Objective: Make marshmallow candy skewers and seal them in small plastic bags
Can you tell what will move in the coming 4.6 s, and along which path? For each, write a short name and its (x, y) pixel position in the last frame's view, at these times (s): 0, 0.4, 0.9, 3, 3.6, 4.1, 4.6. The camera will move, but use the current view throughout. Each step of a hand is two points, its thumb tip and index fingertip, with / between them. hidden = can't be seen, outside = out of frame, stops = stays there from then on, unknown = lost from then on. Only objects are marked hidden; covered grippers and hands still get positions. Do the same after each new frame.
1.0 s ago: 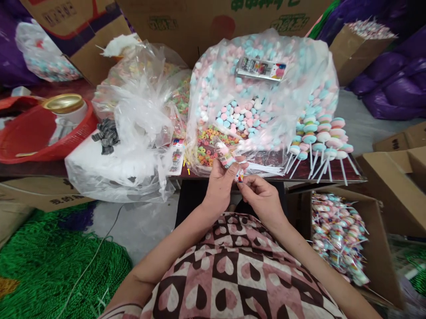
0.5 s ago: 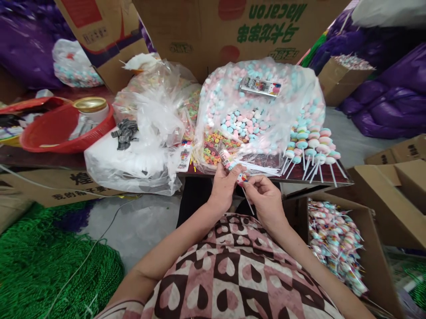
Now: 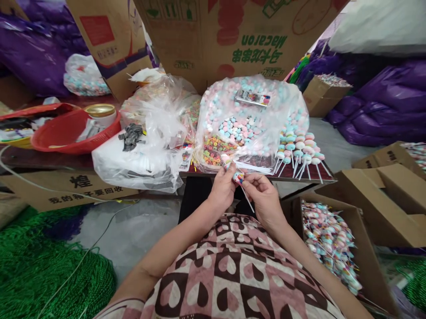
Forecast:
marshmallow skewer in clear printed wrapper: (233, 172) (235, 170) (211, 166) (229, 155) (238, 146) (272, 168) (280, 168)
left hand: (236, 160)/(237, 165) (229, 156)/(246, 162) (216, 154)/(217, 151) (225, 145)/(233, 147) (234, 139)/(246, 137) (266, 156)/(281, 159) (291, 175)/(284, 168)
right hand: (243, 180)/(248, 180) (246, 182)/(242, 174) (323, 162)/(328, 152) unknown

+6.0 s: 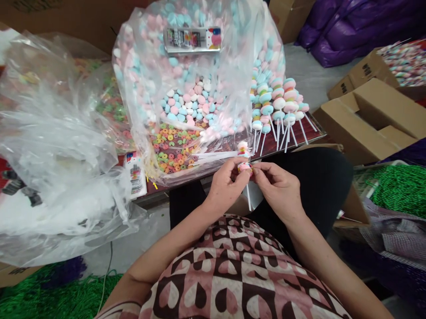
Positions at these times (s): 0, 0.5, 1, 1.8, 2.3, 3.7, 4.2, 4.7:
marshmallow skewer in clear printed wrapper: (244, 159) (242, 160) (243, 161) (252, 157) (242, 167) (236, 163) (224, 158) (232, 164)
left hand: (249, 172)/(251, 163) (243, 171)/(243, 166) (241, 173)/(241, 156) (243, 173)/(245, 157) (237, 157)/(247, 154) (233, 156)/(232, 153) (218, 149)/(214, 148) (233, 154)/(229, 151)
right hand: (255, 169)/(250, 169) (248, 171)/(248, 173) (251, 172)/(247, 173) (247, 175)/(248, 176) (250, 174)/(251, 176) (253, 171)/(248, 172) (262, 170)/(260, 170) (252, 170)/(247, 170)

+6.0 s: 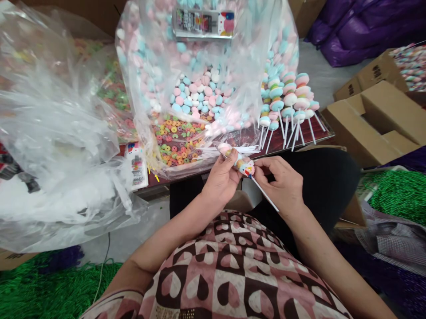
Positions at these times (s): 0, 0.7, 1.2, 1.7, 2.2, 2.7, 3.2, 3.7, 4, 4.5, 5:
marshmallow skewer in clear printed wrapper: (239, 161) (239, 161) (237, 161) (239, 162) (241, 162) (241, 163) (233, 159) (231, 156) (231, 156) (235, 157) (230, 153)
left hand: (239, 147)/(236, 149) (234, 144)/(233, 149) (233, 145)/(231, 149) (234, 147)/(233, 141) (234, 145)/(232, 143) (237, 145)/(237, 144) (229, 142)/(227, 146) (231, 142)/(223, 144) (230, 142)/(223, 144) (230, 142)/(227, 147) (227, 141)/(222, 144)
right hand: (259, 166)/(253, 167) (258, 166)/(259, 168) (258, 167)/(254, 166) (257, 165)/(250, 165) (261, 165)/(258, 167) (260, 165)/(254, 164) (266, 166)/(264, 168) (247, 171)/(246, 173) (246, 173)/(245, 171) (252, 170)/(251, 173) (251, 166)/(249, 169)

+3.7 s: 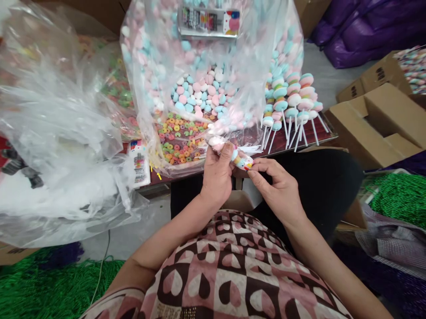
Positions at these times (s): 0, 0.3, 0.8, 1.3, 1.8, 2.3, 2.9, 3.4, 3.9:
left hand: (236, 140)/(226, 143) (234, 141)/(226, 143) (234, 140)/(231, 146) (232, 139)/(226, 143) (250, 151)/(247, 148) (244, 149)/(242, 146) (244, 151)/(243, 148) (238, 146)/(235, 144) (228, 142)/(231, 147)
right hand: (250, 171)/(249, 172) (249, 172)/(248, 171) (256, 169)/(255, 172) (255, 166)/(253, 168) (255, 163)/(261, 157) (253, 164)/(258, 156) (252, 167)/(254, 157) (250, 167)/(253, 160) (256, 166)/(251, 164)

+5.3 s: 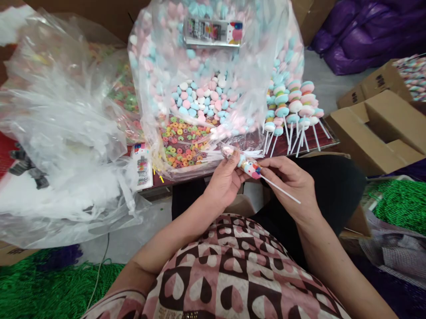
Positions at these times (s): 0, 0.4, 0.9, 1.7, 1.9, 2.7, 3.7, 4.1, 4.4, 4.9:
marshmallow skewer in clear printed wrapper: (244, 163) (249, 166) (234, 168) (185, 134) (188, 136) (192, 140) stops
left hand: (239, 149)/(242, 153) (242, 153)/(244, 158) (224, 151)/(232, 156) (172, 129)/(182, 125) (177, 130)/(186, 125) (182, 133)/(190, 130) (184, 132)/(190, 131) (185, 133)/(192, 132) (185, 132)/(191, 131) (182, 133)/(185, 128)
right hand: (260, 170)/(257, 165) (271, 167)/(269, 162) (258, 185)/(251, 180) (238, 139)/(233, 143) (239, 143)/(234, 147) (225, 133)/(224, 135) (209, 126)/(203, 125) (213, 118)/(204, 112) (209, 117)/(206, 118) (210, 123)/(206, 118)

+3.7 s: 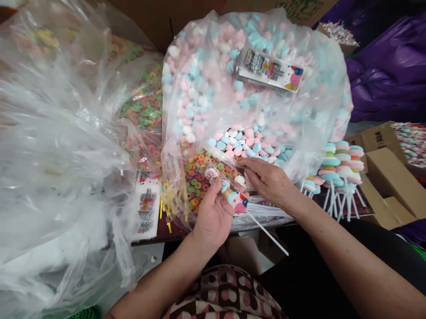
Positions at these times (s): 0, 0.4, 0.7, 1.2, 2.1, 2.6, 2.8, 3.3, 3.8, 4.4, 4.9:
marshmallow skewer in clear printed wrapper: (232, 193) (232, 195) (232, 195) (228, 187) (234, 187) (240, 193) (244, 197) (250, 197) (260, 207) (265, 217) (268, 225)
left hand: (219, 177)/(230, 180) (220, 178)/(231, 181) (221, 178)/(231, 181) (214, 175)/(221, 172) (220, 177)/(229, 168) (224, 181)/(236, 173) (226, 183)/(238, 181) (231, 186)/(239, 173) (251, 196)/(247, 191) (266, 211)/(253, 203) (271, 219)/(256, 208)
right hand: (246, 171)/(235, 165) (247, 157)/(236, 146) (243, 155)/(235, 152) (242, 161)/(235, 152) (261, 207)/(248, 194) (269, 211)/(258, 208) (268, 211)/(255, 204) (277, 222)/(267, 212) (281, 220)/(282, 222) (281, 228)/(280, 224) (279, 233)/(273, 234)

